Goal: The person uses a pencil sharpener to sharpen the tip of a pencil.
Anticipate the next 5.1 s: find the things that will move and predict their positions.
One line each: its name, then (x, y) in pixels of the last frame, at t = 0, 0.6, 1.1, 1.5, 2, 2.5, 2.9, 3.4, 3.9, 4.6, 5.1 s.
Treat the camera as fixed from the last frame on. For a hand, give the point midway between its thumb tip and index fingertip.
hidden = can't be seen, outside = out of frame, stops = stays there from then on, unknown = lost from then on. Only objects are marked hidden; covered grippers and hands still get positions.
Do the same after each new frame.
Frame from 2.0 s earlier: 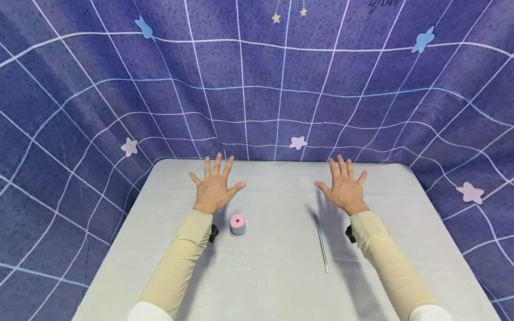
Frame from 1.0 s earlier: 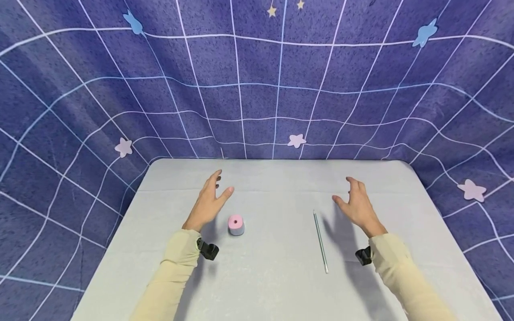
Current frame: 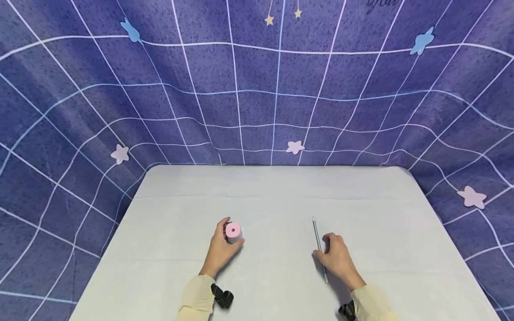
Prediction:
pink and blue pencil sharpener: (233, 233) (232, 231) (226, 219) (223, 212) (228, 202) (250, 201) (262, 202) (267, 205) (268, 206) (257, 205) (259, 204)
teal pencil: (320, 248) (321, 247) (337, 238) (344, 229) (334, 211) (318, 204) (307, 204) (301, 206) (300, 207) (293, 204) (294, 205)
left hand: (230, 228) (230, 229) (225, 218) (221, 210) (224, 200) (246, 198) (257, 200) (262, 202) stops
right hand: (315, 246) (319, 251) (334, 240) (340, 231) (334, 213) (317, 205) (306, 205) (295, 206) (287, 206) stops

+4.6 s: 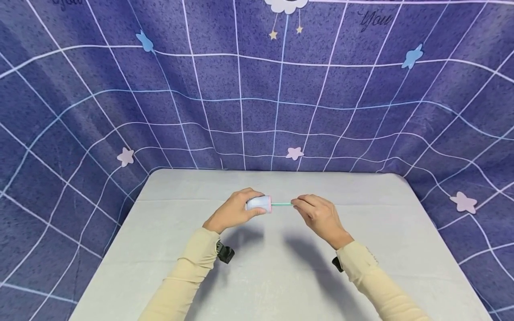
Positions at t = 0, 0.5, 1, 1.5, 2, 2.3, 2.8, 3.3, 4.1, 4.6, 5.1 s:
pink and blue pencil sharpener: (259, 204) (262, 203) (264, 212) (255, 208) (258, 208) (263, 214) (261, 204) (253, 200) (260, 207) (262, 203) (256, 205)
teal pencil: (293, 204) (294, 205) (294, 213) (294, 210) (294, 211) (295, 215) (296, 204) (291, 203) (293, 211) (298, 206) (293, 210)
right hand: (287, 204) (288, 205) (285, 215) (292, 209) (291, 211) (292, 219) (293, 206) (289, 201) (288, 214) (294, 208) (290, 208)

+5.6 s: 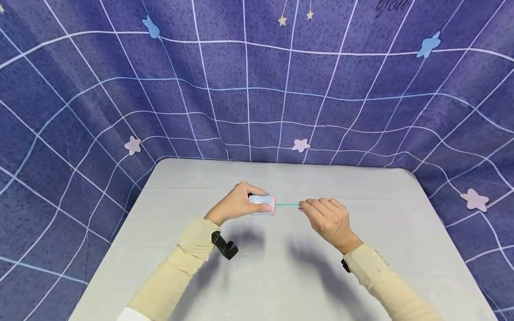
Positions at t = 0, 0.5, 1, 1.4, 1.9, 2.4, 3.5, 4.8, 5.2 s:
right hand: (295, 204) (290, 214) (295, 207) (293, 204) (294, 215) (294, 215) (298, 214) (295, 203) (292, 204)

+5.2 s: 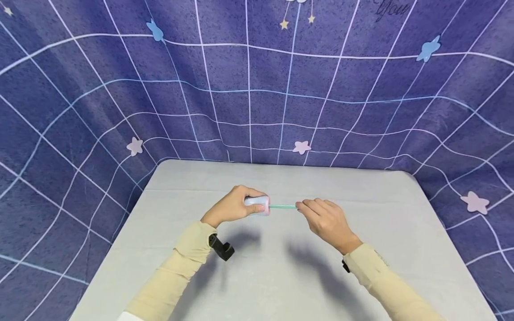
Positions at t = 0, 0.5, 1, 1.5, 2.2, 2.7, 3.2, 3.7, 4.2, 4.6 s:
pink and blue pencil sharpener: (258, 204) (261, 208) (267, 213) (260, 206) (258, 206) (263, 205) (265, 204) (263, 205) (263, 208) (268, 216)
teal pencil: (295, 207) (297, 209) (299, 215) (296, 207) (296, 209) (298, 207) (301, 207) (302, 208) (301, 212) (305, 217)
left hand: (262, 205) (265, 207) (268, 212) (264, 206) (264, 207) (266, 205) (268, 205) (265, 202) (267, 208) (271, 216)
right hand: (293, 205) (292, 212) (293, 218) (290, 210) (294, 206) (292, 210) (295, 209) (298, 208) (297, 213) (301, 219)

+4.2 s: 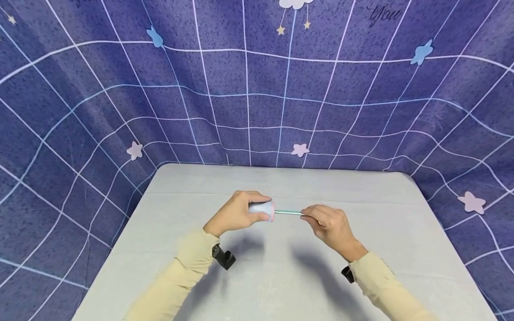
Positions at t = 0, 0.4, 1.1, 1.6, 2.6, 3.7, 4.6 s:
pink and blue pencil sharpener: (262, 210) (267, 217) (263, 211) (261, 210) (267, 212) (264, 211) (269, 222)
teal pencil: (300, 213) (303, 218) (300, 212) (299, 213) (302, 215) (303, 212) (305, 223)
left hand: (266, 209) (270, 217) (266, 209) (262, 206) (268, 213) (267, 212) (271, 222)
right hand: (296, 214) (300, 221) (295, 213) (296, 212) (295, 219) (299, 211) (300, 226)

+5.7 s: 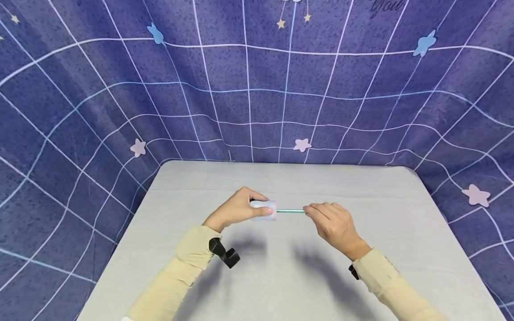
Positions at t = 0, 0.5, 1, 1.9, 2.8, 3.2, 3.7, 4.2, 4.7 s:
left hand: (266, 209) (271, 214) (267, 208) (272, 218) (267, 206) (270, 206) (270, 210) (267, 204) (269, 209)
right hand: (300, 210) (301, 217) (299, 210) (299, 225) (299, 209) (297, 212) (295, 219) (300, 209) (300, 212)

